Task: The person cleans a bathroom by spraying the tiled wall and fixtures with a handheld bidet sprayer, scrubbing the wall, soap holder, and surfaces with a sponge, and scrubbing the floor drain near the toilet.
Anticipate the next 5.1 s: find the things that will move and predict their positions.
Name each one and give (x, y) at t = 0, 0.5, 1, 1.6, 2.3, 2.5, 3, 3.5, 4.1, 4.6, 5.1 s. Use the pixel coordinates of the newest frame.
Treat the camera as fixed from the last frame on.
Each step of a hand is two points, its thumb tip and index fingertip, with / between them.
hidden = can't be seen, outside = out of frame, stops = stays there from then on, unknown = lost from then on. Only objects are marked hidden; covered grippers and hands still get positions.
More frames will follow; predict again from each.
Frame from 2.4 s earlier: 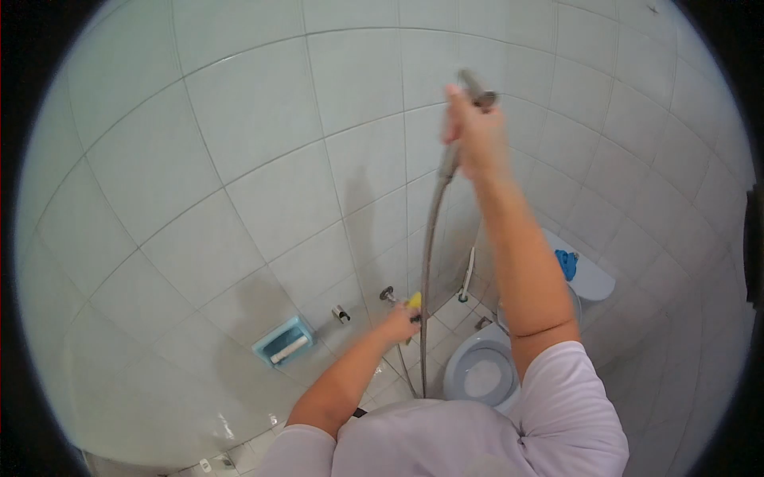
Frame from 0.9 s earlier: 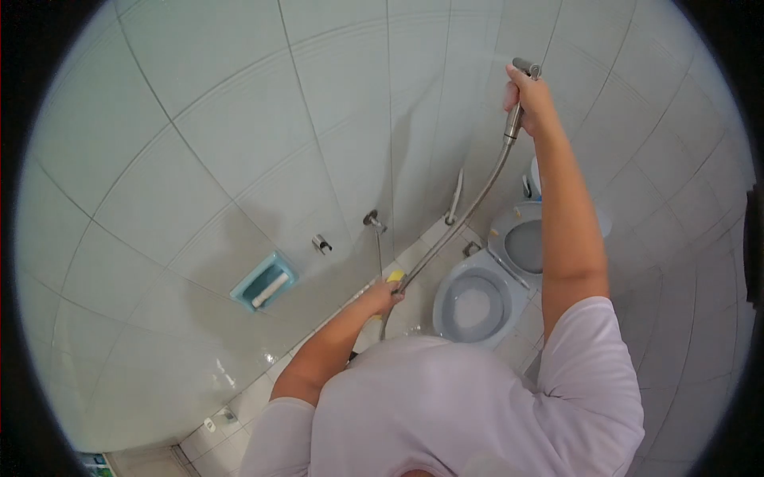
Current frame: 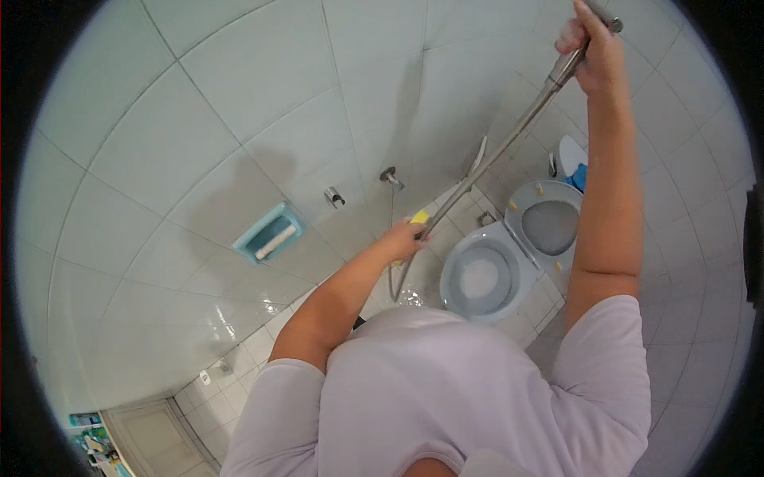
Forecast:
chrome bidet sprayer with hose: (591, 33) (569, 71) (664, 47) (570, 161) (517, 179) (481, 176) (458, 152) (400, 193) (405, 214) (449, 229) (429, 237)
yellow sponge: (419, 219) (435, 238) (464, 184) (400, 254) (373, 270) (364, 284) (394, 281) (410, 281) (383, 278) (336, 190) (344, 201)
left hand: (426, 244)/(425, 233) (436, 262)/(440, 248) (468, 210)/(467, 196) (396, 273)/(402, 265) (365, 285)/(373, 281) (358, 299)/(366, 295) (392, 300)/(397, 292) (413, 300)/(414, 291) (386, 288)/(389, 271) (349, 191)/(332, 183) (329, 190)/(319, 195)
right hand: (598, 23)/(586, 33) (547, 52)/(561, 75) (666, 27)/(661, 39) (563, 143)/(562, 154) (513, 165)/(515, 176) (469, 166)/(475, 180) (444, 145)/(453, 160) (383, 201)/(390, 206) (389, 221)/(396, 225) (432, 236)/(438, 240) (411, 246)/(419, 246)

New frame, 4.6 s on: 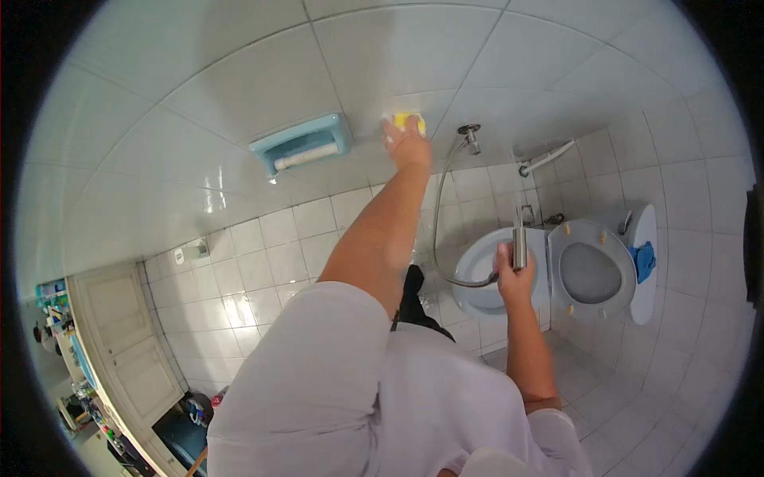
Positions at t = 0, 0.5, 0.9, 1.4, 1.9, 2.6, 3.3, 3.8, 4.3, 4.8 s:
chrome bidet sprayer with hose: (519, 247) (495, 244) (498, 252) (511, 260) (516, 246) (495, 205) (454, 238) (447, 243) (425, 261) (504, 244)
yellow sponge: (408, 123) (411, 139) (393, 156) (479, 145) (475, 159) (439, 230) (389, 231) (352, 231) stops
left hand: (423, 132)/(406, 112) (398, 118)/(383, 118) (380, 140)/(390, 132) (481, 158)/(485, 144) (461, 139)/(470, 142) (440, 235)/(456, 220) (399, 219)/(401, 201) (355, 211)/(347, 194) (354, 218)/(348, 200) (353, 213)/(351, 193)
right hand: (498, 245)/(501, 250) (472, 243)/(478, 247) (480, 247)/(487, 251) (494, 256)/(496, 260) (499, 243)/(503, 246) (468, 207)/(477, 207) (441, 243)/(448, 233) (435, 253)/(443, 244) (414, 272)/(424, 259) (485, 244)/(494, 249)

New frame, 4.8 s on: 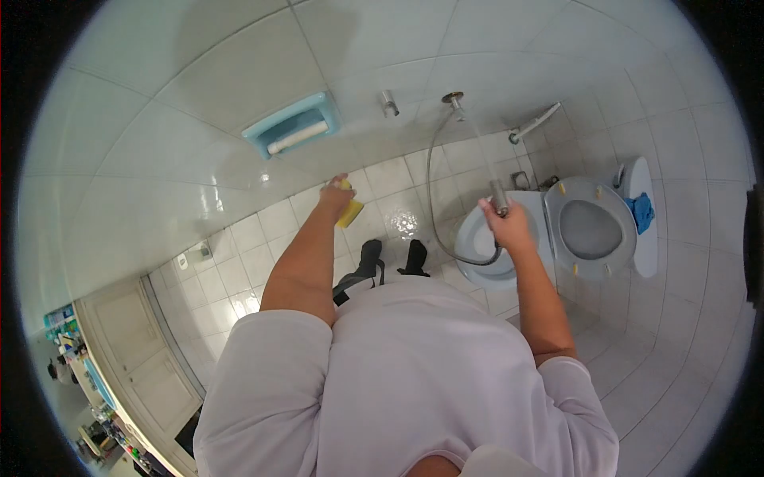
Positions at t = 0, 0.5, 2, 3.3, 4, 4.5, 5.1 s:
chrome bidet sprayer with hose: (499, 199) (490, 214) (437, 230) (534, 216) (471, 237) (369, 188) (169, 218)
yellow sponge: (349, 209) (353, 208) (347, 218) (347, 213) (351, 217) (341, 250) (297, 279)
left hand: (349, 190)/(345, 171) (356, 190)/(351, 170) (357, 199)/(353, 181) (357, 197)/(355, 176) (354, 204)/(354, 186) (337, 239)/(326, 219) (292, 269)/(280, 256)
right hand: (480, 201)/(490, 206) (473, 216)/(482, 221) (429, 240)/(443, 231) (514, 214)/(521, 223) (458, 247)/(468, 242) (362, 209)/(368, 193) (173, 247)/(190, 222)

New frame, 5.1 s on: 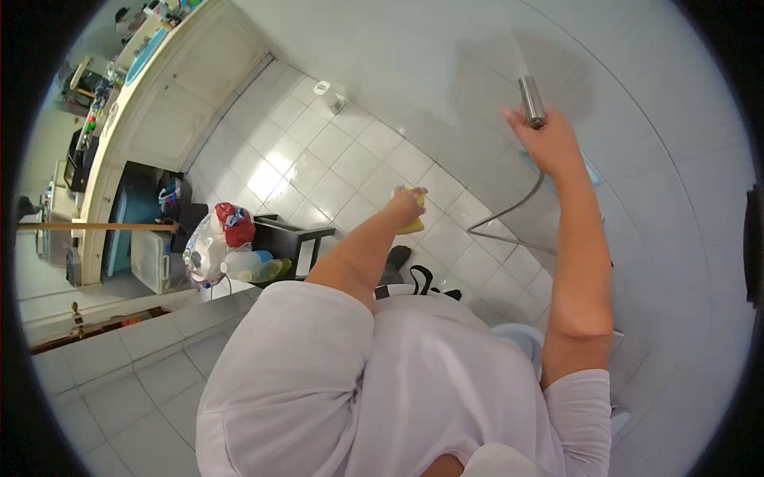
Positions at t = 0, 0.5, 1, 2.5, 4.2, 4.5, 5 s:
chrome bidet sprayer with hose: (531, 103) (403, 103) (491, 253) (647, 237) (621, 228) stops
yellow sponge: (413, 218) (374, 199) (372, 211) (410, 220) (456, 215) (488, 230) (511, 241)
left hand: (421, 210)/(425, 192) (379, 189)/(381, 175) (385, 201)/(393, 186) (430, 217)/(437, 201) (468, 213)/(480, 208) (497, 226)/(505, 218) (507, 218)/(512, 206)
right hand: (505, 111)/(525, 123) (390, 115)/(414, 118) (479, 254)/(488, 258) (649, 220)/(649, 229) (668, 387)/(710, 372) (530, 257)/(538, 255) (506, 246)/(515, 242)

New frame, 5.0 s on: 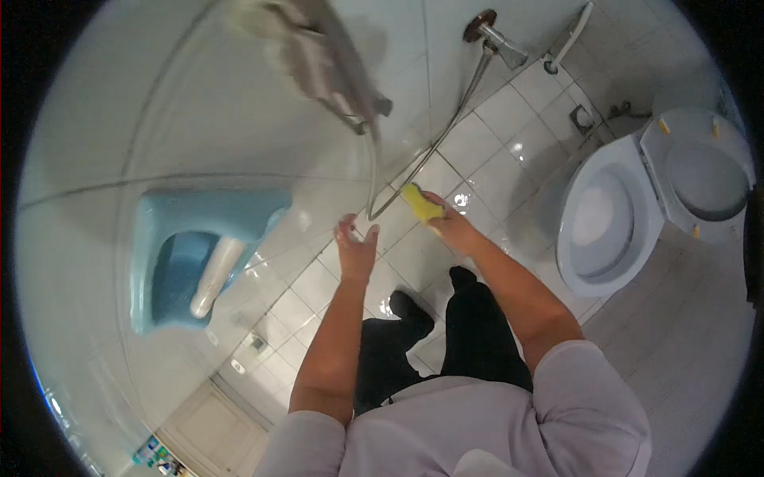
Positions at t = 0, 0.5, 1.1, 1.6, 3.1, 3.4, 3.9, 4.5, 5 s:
yellow sponge: (421, 205) (476, 166) (403, 176) (395, 195) (485, 203) (507, 209) (594, 310) hidden hidden
left hand: (377, 226)/(358, 212) (365, 231)/(364, 227) (298, 254)/(293, 253) (294, 251)/(290, 250) (340, 230)/(331, 229) (402, 249)/(397, 241) (531, 199)/(523, 186) (573, 120)/(574, 108) (576, 121)/(582, 118)
right hand: (428, 219)/(424, 195) (480, 169)/(485, 161) (412, 190)/(404, 179) (408, 189)/(401, 180) (490, 211)/(487, 200) (513, 224)/(509, 211) (593, 301)/(588, 303) (625, 266)/(635, 281) (629, 272)/(640, 284)

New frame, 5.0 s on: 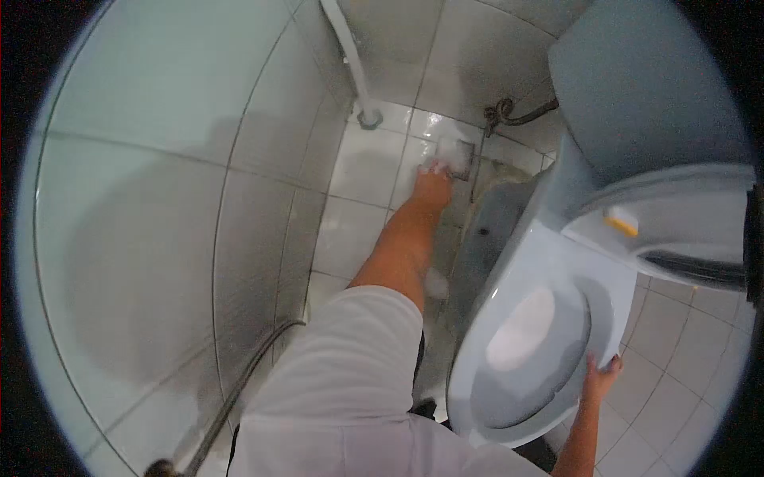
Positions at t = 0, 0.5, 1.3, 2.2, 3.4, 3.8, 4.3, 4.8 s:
yellow sponge: hidden (501, 229) (492, 195) (494, 194) (492, 195) (491, 196) (489, 193) (476, 205)
left hand: (441, 182)/(448, 167) (433, 173)/(436, 163) (456, 175)/(460, 161) (458, 173)/(459, 159) (459, 164)/(457, 165) (443, 132)/(445, 133) (459, 160)/(461, 151) (452, 168)/(446, 163)
right hand: (593, 349)/(613, 347) (518, 269)/(514, 255) (512, 232)/(499, 220) (511, 233)/(499, 218) (510, 236)/(496, 217) (508, 237)/(496, 222) (506, 233)/(495, 219) (499, 237)/(486, 220)

